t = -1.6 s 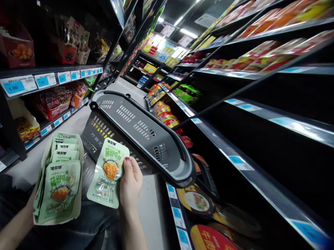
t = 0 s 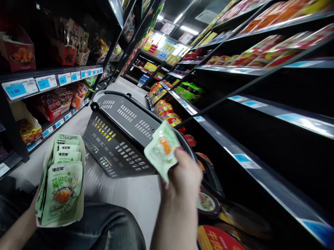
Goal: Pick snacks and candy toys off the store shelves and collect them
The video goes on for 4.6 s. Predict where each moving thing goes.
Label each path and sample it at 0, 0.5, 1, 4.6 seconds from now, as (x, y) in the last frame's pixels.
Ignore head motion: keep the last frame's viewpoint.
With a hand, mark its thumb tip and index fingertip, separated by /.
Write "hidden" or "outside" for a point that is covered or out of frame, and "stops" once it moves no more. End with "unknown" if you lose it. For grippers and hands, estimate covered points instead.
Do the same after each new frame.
cardboard box of green snack packets: (62, 182) (64, 176) (67, 170) (64, 185)
light green snack packet: (63, 192) (64, 186) (67, 177) hidden
right hand: (175, 145)/(169, 145) (159, 122)/(156, 125) (47, 197)/(55, 201) unknown

